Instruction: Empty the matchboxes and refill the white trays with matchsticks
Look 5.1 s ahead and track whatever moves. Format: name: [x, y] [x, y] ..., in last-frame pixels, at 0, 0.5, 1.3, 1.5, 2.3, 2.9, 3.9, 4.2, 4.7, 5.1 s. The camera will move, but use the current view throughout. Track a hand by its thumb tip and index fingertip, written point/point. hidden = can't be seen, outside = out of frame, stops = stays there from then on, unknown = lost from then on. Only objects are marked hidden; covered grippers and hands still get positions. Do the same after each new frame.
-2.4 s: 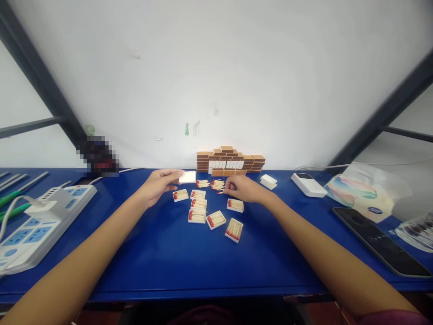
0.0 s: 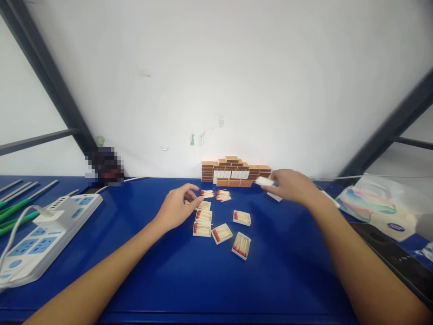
white matchbox tray: [265, 181] [275, 187] [288, 190] stops
white matchbox tray: [242, 218] [242, 218] [241, 218] [238, 209] [205, 188] [206, 188] [283, 190] [286, 202] stops
white matchbox tray: [241, 246] [241, 246] [241, 246] [241, 246] [241, 246] [241, 246] [241, 246] [241, 246] [242, 246] [227, 203]
left hand: [204, 199]/[200, 192] [197, 196]/[196, 190] [214, 224]/[211, 212] [210, 214]/[209, 210] [204, 186]/[204, 187] [205, 191]/[205, 188] [198, 200]/[199, 197] [199, 200]/[200, 198] [226, 244]/[221, 228] [219, 197]/[219, 206]
right hand: [262, 186]/[271, 185] [269, 194]/[273, 182] [247, 230]/[244, 217] [243, 217]/[242, 210] [209, 190]/[208, 185] [214, 191]/[212, 189] [286, 189]/[296, 196] [282, 192]/[296, 200] [255, 259]/[238, 241] [231, 214]/[228, 202]

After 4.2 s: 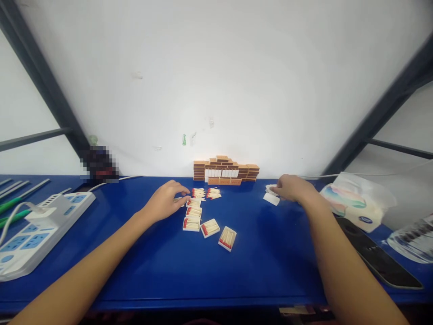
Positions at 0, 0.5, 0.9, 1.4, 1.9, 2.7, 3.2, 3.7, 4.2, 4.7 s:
white matchbox tray: [227, 238] [228, 239] [215, 200] [200, 189] [198, 186] [232, 194] [276, 195] [276, 199] stops
white matchbox tray: [210, 227] [210, 227] [210, 227] [210, 227] [210, 227] [210, 227] [210, 227] [210, 230] [214, 188] [214, 185]
left hand: [190, 197]/[191, 195] [212, 237]/[209, 222] [208, 194]/[208, 202] [195, 187]/[195, 187] [194, 188]/[195, 187] [192, 193]/[193, 194] [185, 196]/[184, 195] [202, 224]/[196, 216] [211, 187]/[211, 183] [211, 188]/[210, 186]
right hand: [269, 190]/[280, 197] [239, 250]/[225, 235] [218, 209]/[216, 198] [201, 190]/[202, 186] [203, 190]/[201, 187] [232, 190]/[235, 192] [280, 193]/[285, 193] [218, 243]/[212, 226] [216, 195]/[217, 185] [216, 190]/[217, 186]

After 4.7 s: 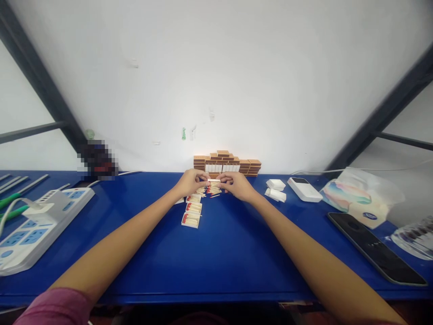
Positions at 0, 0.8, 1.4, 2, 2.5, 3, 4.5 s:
white matchbox tray: [214, 181] [227, 181] [275, 184] stops
white matchbox tray: [194, 208] [194, 208] [194, 208] [200, 212] [216, 208] hidden [216, 207]
white matchbox tray: [191, 219] [191, 219] [191, 219] [191, 219] [193, 224] [184, 230] [184, 230]
left hand: [211, 184]/[210, 182] [208, 184]/[208, 178] [198, 200]/[182, 204] [200, 202]/[188, 215] [195, 238]/[189, 220] [193, 223]/[183, 216] [214, 214]/[208, 207]
right hand: [216, 185]/[217, 182] [229, 177]/[229, 178] [274, 176]/[274, 178] [207, 217]/[206, 212] [220, 209]/[221, 204] [203, 219]/[204, 220] [217, 202]/[220, 206]

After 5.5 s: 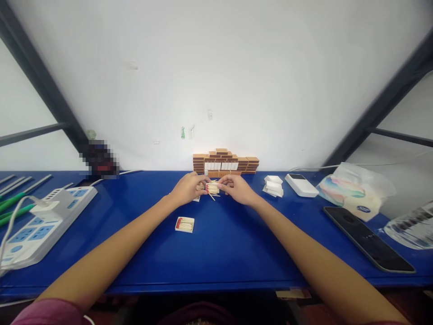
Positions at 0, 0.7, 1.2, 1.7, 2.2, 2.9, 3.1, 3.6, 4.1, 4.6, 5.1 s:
white matchbox tray: [212, 187] [214, 183] [214, 182] [249, 214] [264, 230] [261, 191] stops
white matchbox tray: [185, 225] [185, 225] [185, 225] [185, 225] [185, 225] [191, 217] [193, 217] [203, 198] [213, 185] [212, 183] [216, 178]
left hand: [207, 194]/[210, 183] [210, 202]/[219, 180] [211, 197]/[219, 172] [211, 195]/[218, 169] [197, 219]/[196, 203] [195, 228]/[193, 217] [196, 226]/[195, 217] [206, 205]/[208, 196] [211, 200]/[218, 180] [209, 198]/[217, 177] [210, 201]/[217, 174]
right hand: [216, 185]/[219, 186] [217, 185]/[218, 184] [219, 185]/[218, 184] [243, 173]/[241, 172] [253, 215]/[262, 211] [268, 181]/[257, 181] [239, 187]/[238, 190] [207, 196]/[212, 202] [215, 186]/[218, 190] [215, 191]/[214, 192] [223, 181]/[219, 178]

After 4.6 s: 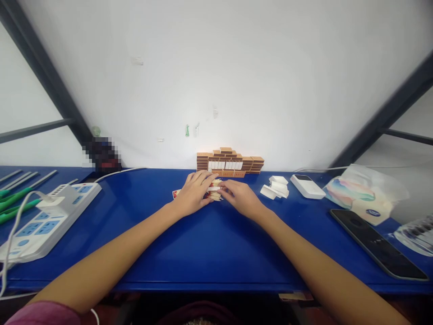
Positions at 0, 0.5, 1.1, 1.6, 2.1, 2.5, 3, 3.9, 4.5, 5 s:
white matchbox tray: [216, 182] [221, 178] [238, 175] [255, 192] stops
left hand: [212, 197]/[221, 176] [213, 200]/[221, 173] [217, 192]/[215, 185] [213, 186]/[212, 186] [215, 179]/[212, 180] [224, 180]/[222, 180] [213, 209]/[210, 190] [196, 200]/[192, 189] [194, 201]/[192, 193] [198, 195]/[198, 185]
right hand: [219, 190]/[217, 191] [227, 180]/[224, 177] [245, 172]/[246, 174] [260, 183]/[261, 186] [243, 181]/[244, 184] [226, 174]/[225, 179] [213, 204]/[218, 202] [222, 192]/[226, 198] [222, 192]/[227, 198] [208, 183]/[208, 190]

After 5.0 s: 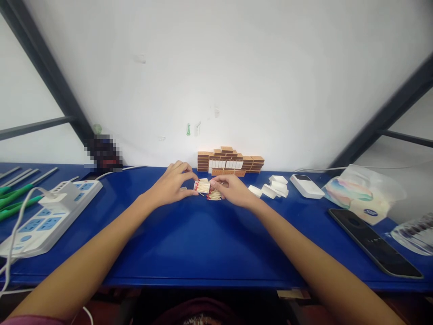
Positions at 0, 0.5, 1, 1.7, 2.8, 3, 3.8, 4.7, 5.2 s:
white matchbox tray: [202, 187] [200, 182] [203, 181] [209, 176] [247, 183] [253, 184] stops
white matchbox tray: hidden hidden hidden hidden [186, 190] [199, 196] [203, 186] [198, 182] [201, 179]
left hand: [199, 193]/[199, 183] [198, 191]/[199, 175] [200, 192]/[205, 172] [202, 193]/[204, 169] [184, 196]/[184, 189] [196, 201]/[197, 193] [198, 194]/[203, 168] [200, 193]/[207, 170] [200, 194]/[206, 169]
right hand: [209, 181]/[209, 188] [202, 179]/[205, 185] [206, 184]/[206, 185] [215, 174]/[215, 173] [239, 174]/[240, 178] [208, 187]/[209, 194] [204, 178]/[212, 191] [203, 185]/[204, 186] [205, 181]/[208, 179]

